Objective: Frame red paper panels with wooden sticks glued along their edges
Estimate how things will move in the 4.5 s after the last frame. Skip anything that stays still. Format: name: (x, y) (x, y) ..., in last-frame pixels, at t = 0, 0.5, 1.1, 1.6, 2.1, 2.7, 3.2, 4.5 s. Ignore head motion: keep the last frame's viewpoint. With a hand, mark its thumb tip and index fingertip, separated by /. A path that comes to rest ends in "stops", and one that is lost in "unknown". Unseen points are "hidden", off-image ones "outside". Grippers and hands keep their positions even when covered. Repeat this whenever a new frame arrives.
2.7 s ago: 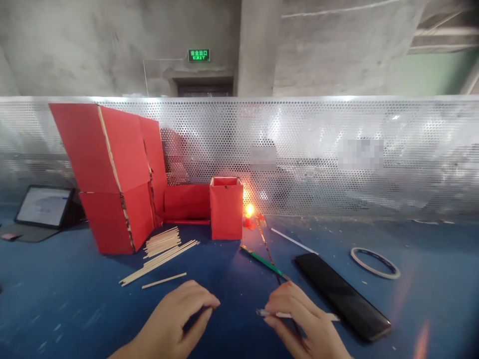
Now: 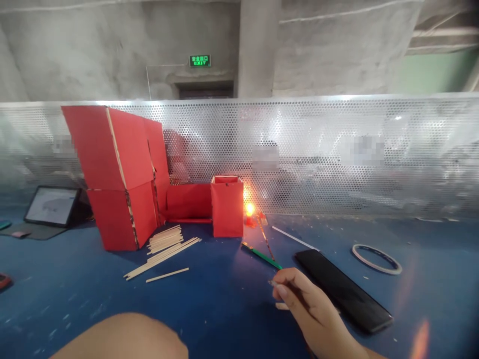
small translucent glue stick stub: (271, 283) (267, 285) (268, 286) (268, 286) (267, 286) (273, 285) (273, 280) (286, 275)
short thin wooden stick: (167, 275) (168, 276) (166, 242) hidden hidden hidden hidden hidden
right hand: (277, 282)/(271, 289) (275, 283)/(270, 292) (273, 283)/(270, 290) (273, 285)/(268, 292) (273, 284)/(270, 295) (276, 284)/(272, 295) (276, 283)/(272, 293) (282, 272)/(278, 282)

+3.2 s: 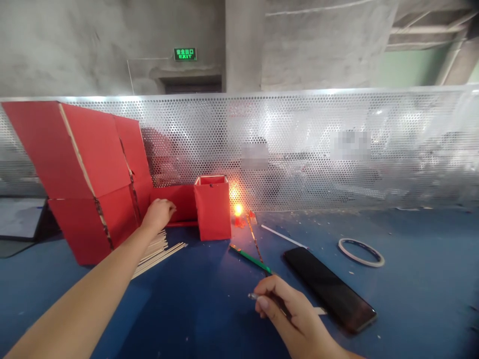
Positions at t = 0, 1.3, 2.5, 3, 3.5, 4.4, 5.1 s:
red paper panel: hidden (196, 290) hidden (209, 345) stops
small translucent glue stick stub: (252, 296) (263, 293) (239, 287) stops
flat wooden popsicle stick: (319, 310) (319, 310) (281, 313) (282, 305) (264, 344) outside outside
left hand: (178, 211)/(177, 205) (179, 266)/(165, 277) unknown
right hand: (259, 293)/(255, 304) (263, 283)/(262, 292) (279, 314)/(257, 315) (285, 307)/(264, 308) (257, 327)/(250, 302) (244, 358)/(241, 329) outside/(237, 345)

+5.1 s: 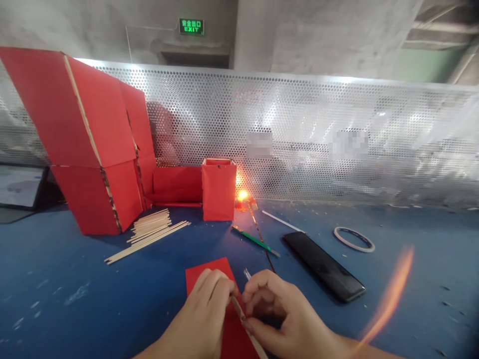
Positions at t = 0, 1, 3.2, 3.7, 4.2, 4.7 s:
small translucent glue stick stub: (247, 274) hidden (264, 262) (271, 251) stops
flat wooden popsicle stick: (249, 329) (269, 256) (270, 256) hidden hidden hidden
left hand: (214, 312)/(233, 311) (237, 322)/(248, 297) (202, 242)/(200, 249) (241, 185)/(242, 186) (221, 211)/(217, 205) (238, 192)/(241, 192)
right hand: (251, 325)/(247, 304) (272, 255)/(261, 250) (264, 282)/(255, 281) (267, 268)/(264, 273) stops

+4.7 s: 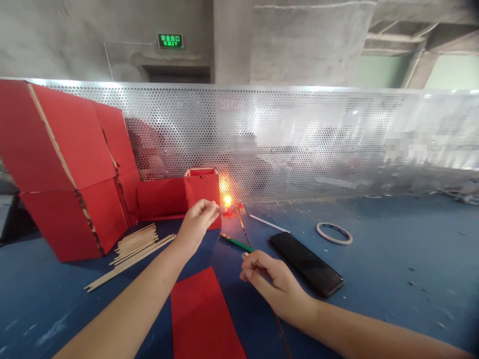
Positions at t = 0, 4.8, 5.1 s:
small translucent glue stick stub: (244, 256) (242, 272) (244, 273)
left hand: (218, 201)/(222, 201) (146, 263)/(144, 261) (148, 255)/(151, 252)

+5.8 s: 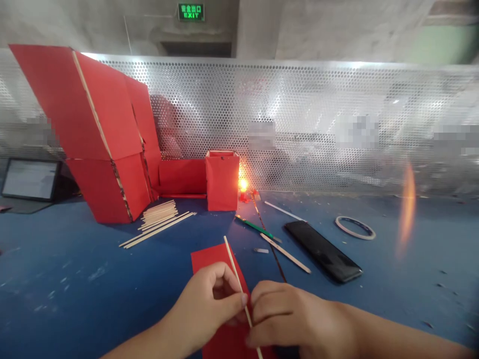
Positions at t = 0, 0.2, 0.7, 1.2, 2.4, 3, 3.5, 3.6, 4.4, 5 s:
left hand: (254, 300)/(235, 294) (256, 300)/(239, 300) (234, 309)/(227, 267) (234, 306)/(240, 273) stops
right hand: outside (290, 358)/(245, 355) outside/(247, 333) outside/(248, 332) outside/(260, 338) outside/(257, 337) outside/(258, 339) outside/(258, 338) outside/(262, 341) outside/(259, 336)

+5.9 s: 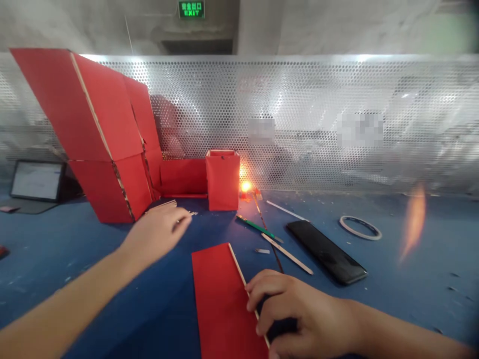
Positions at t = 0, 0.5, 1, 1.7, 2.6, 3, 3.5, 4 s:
left hand: (190, 220)/(191, 223) (163, 225)/(160, 221) unknown

